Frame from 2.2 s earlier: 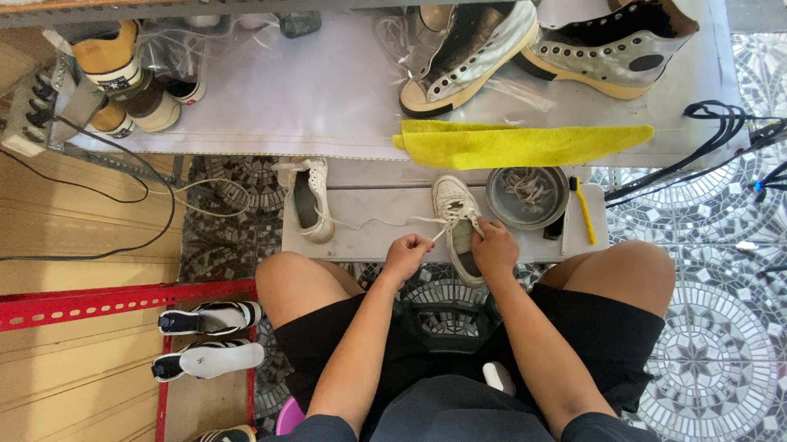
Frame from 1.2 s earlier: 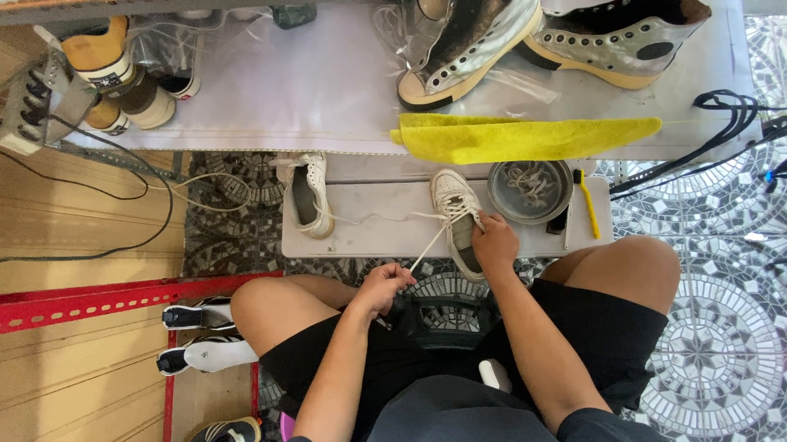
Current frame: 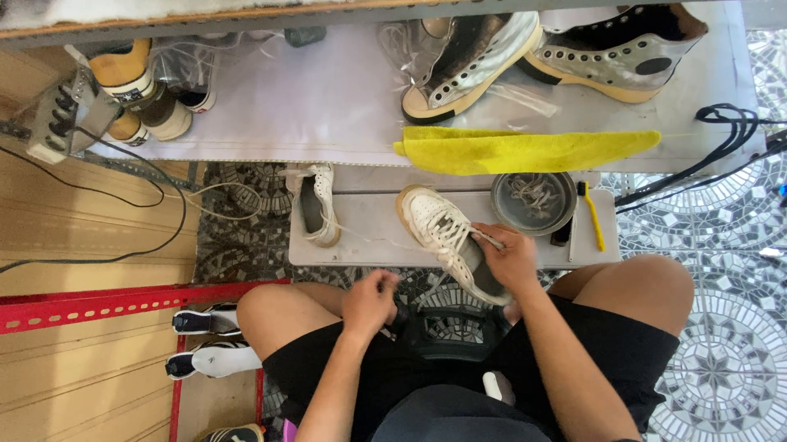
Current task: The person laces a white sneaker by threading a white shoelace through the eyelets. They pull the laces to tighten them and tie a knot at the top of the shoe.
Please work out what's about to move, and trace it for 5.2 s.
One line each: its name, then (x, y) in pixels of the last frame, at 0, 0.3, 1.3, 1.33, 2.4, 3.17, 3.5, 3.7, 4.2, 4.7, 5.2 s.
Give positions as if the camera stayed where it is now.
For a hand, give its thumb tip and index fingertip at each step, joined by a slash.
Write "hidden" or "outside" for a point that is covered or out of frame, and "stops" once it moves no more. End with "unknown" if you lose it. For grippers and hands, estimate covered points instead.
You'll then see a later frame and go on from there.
white low-top sneaker: (451, 242) (457, 268) (470, 262) (470, 260) (448, 253) (466, 242) (466, 242) (467, 242) (463, 245) (461, 248) (455, 245)
white shoelace: (448, 238) (451, 261) (465, 254) (465, 253) (446, 259) (461, 244) (460, 246) (461, 245) (457, 245) (456, 247) (451, 241)
left hand: (399, 278)/(393, 280) (424, 299)/(411, 250) (453, 261)/(452, 248) (449, 258)/(450, 251) (414, 251)/(416, 219) (462, 275)/(452, 276) (454, 276)/(450, 280) (453, 278)/(447, 280) (435, 264)/(435, 260) (431, 263)/(426, 275) (428, 262)/(427, 257)
right hand: (475, 231)/(472, 224) (476, 257)/(472, 249) (483, 252)/(482, 244) (485, 250)/(484, 242) (486, 262)/(474, 256) (491, 243)/(493, 238) (493, 241)/(494, 237) (495, 239)/(494, 236) (488, 243)/(486, 240) (486, 243)/(483, 238) (479, 240)/(477, 235)

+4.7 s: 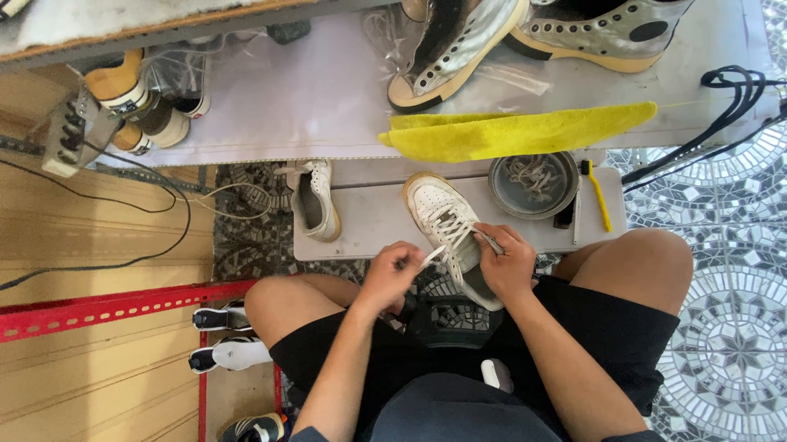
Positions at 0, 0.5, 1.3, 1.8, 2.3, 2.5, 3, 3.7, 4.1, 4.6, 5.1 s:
white low-top sneaker: (454, 236) (448, 233) (450, 230) (450, 231) (449, 233) (447, 232) (441, 235) (439, 218) (443, 235) (430, 243) (434, 252)
white shoelace: (449, 236) (444, 229) (436, 230) (409, 231) (399, 238) (409, 239) (447, 250) (438, 233) (420, 240) (406, 245) (436, 235)
left hand: (424, 253)/(420, 265) (421, 252)/(421, 247) (382, 248)/(383, 254) (285, 241)/(289, 263) (302, 270)/(321, 305) (355, 312)/(376, 322) (629, 428)/outside (538, 300)/(572, 331) (346, 204)/(351, 213) (354, 257)/(360, 265) (423, 233)/(424, 236)
right hand: (478, 230)/(475, 225) (472, 227)/(469, 222) (470, 224)/(469, 218) (467, 226)/(468, 220) (462, 229)/(464, 224) (459, 231)/(462, 227) (451, 232)/(455, 227) (453, 229)/(458, 226) (457, 230)/(459, 228) (448, 234)/(448, 235) (445, 236)/(448, 233)

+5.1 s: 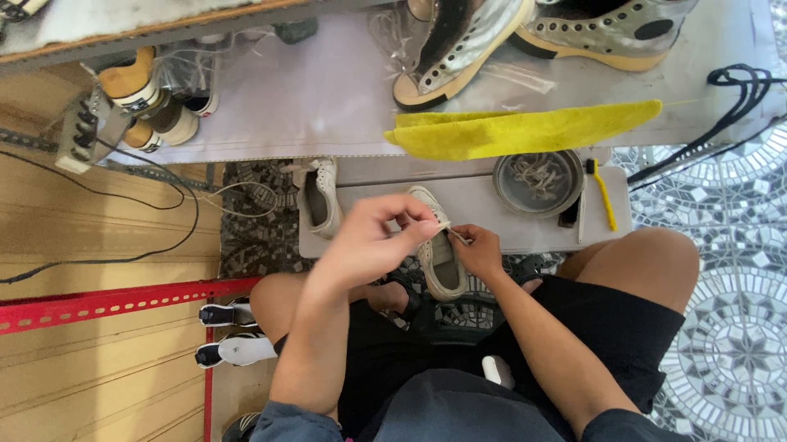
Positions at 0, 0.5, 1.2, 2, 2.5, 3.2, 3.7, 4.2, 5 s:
white low-top sneaker: (439, 248) (433, 239) (435, 232) (439, 231) (438, 231) (433, 227) (433, 225) (425, 234) (425, 234)
white shoelace: (441, 226) (416, 231) (436, 219) (439, 218) (439, 218) (438, 217) (430, 216) (425, 226) (408, 220)
left hand: (429, 224)/(430, 228) (333, 192)/(334, 196) (449, 238)/(447, 241) (452, 237)/(449, 240) (450, 233)/(446, 238) (448, 232)/(444, 236) (432, 230)/(431, 235) (408, 226)/(401, 232) (352, 175)/(355, 170)

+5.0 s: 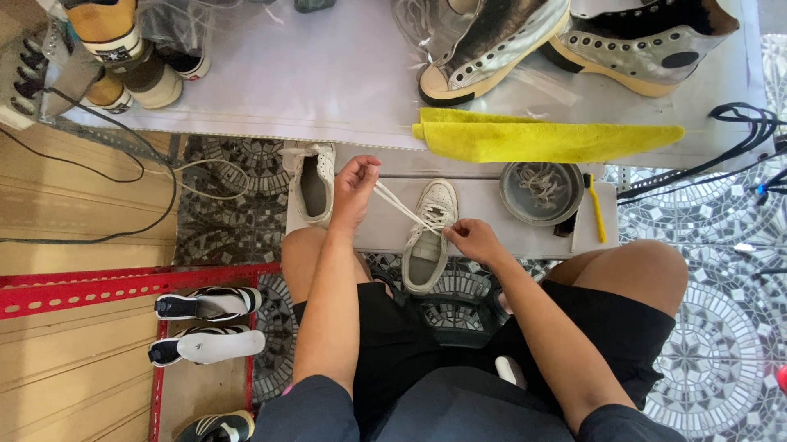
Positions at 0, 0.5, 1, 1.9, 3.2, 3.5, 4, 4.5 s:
white low-top sneaker: (429, 236) (429, 236) (429, 236) (429, 236) (454, 236) stops
white shoelace: (422, 220) (425, 221) (434, 220) (443, 222) (461, 226) (457, 222) (458, 223) (462, 235)
left hand: (375, 167)/(377, 162) (386, 171)/(387, 170) (391, 186)/(400, 170) (421, 192)/(419, 187) (446, 217)/(440, 212) (444, 218)/(440, 216) (440, 217)/(436, 215) (438, 217)/(433, 212)
right hand: (447, 229)/(448, 234) (467, 229)/(460, 239) (479, 222)/(472, 235) (496, 240)/(498, 248) (494, 251)/(497, 256) (460, 240)/(464, 245) (493, 251)/(495, 255) (528, 284)/(532, 287)

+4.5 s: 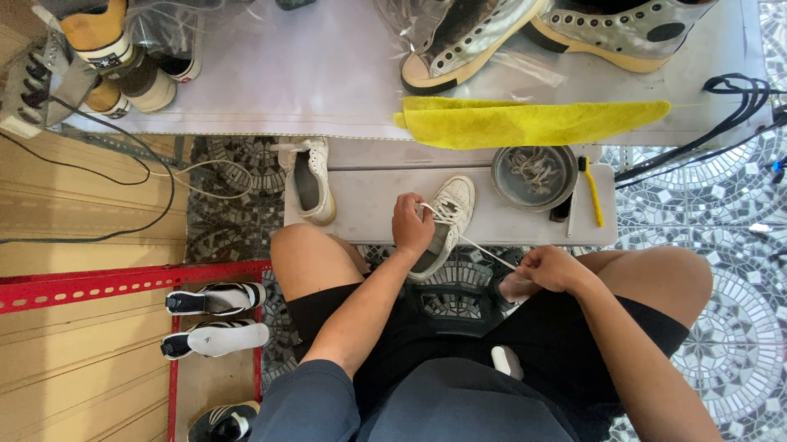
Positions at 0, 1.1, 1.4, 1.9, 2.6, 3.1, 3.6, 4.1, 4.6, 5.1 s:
left hand: (428, 209)/(422, 204) (436, 229)/(438, 214) (439, 226)/(441, 223) (435, 210)/(430, 210) (430, 210)/(432, 207) (428, 204)/(429, 199) (432, 210)/(426, 212) (428, 205)/(430, 202) (432, 207)/(434, 205) (439, 211)/(438, 211)
right hand: (519, 272)/(525, 275) (490, 248)/(490, 242) (452, 234)/(456, 231) (456, 231)/(460, 240) (454, 229)/(457, 242) (453, 229)/(456, 239) (452, 230)/(455, 240) (457, 232)/(457, 240) (458, 231)/(457, 240) (454, 234)/(456, 233)

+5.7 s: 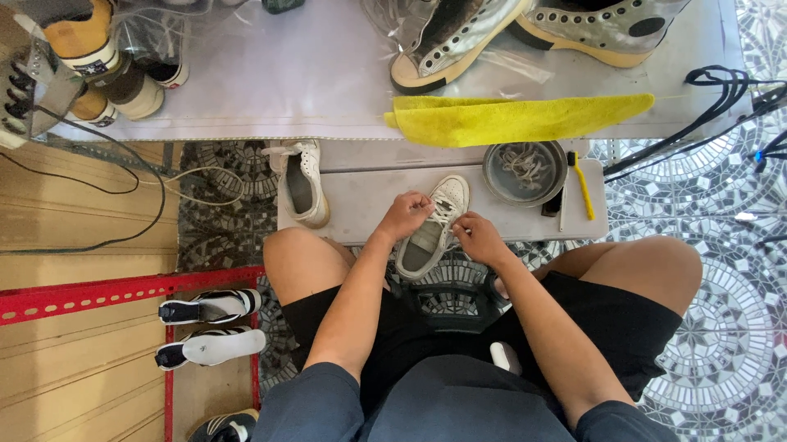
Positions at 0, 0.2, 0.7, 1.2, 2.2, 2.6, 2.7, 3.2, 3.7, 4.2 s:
left hand: (433, 207)/(428, 212) (433, 210)/(427, 213) (437, 227)/(439, 218) (438, 228)/(438, 225) (450, 251)/(436, 245) (447, 239)/(440, 251) stops
right hand: (454, 224)/(453, 231) (449, 228)/(451, 230) (447, 229)/(447, 228) (449, 230)/(446, 228) (455, 231)/(454, 236) (449, 227)/(450, 234) (454, 230)/(455, 237) (447, 232)/(450, 237) (457, 240)/(460, 247) (457, 231)/(459, 243)

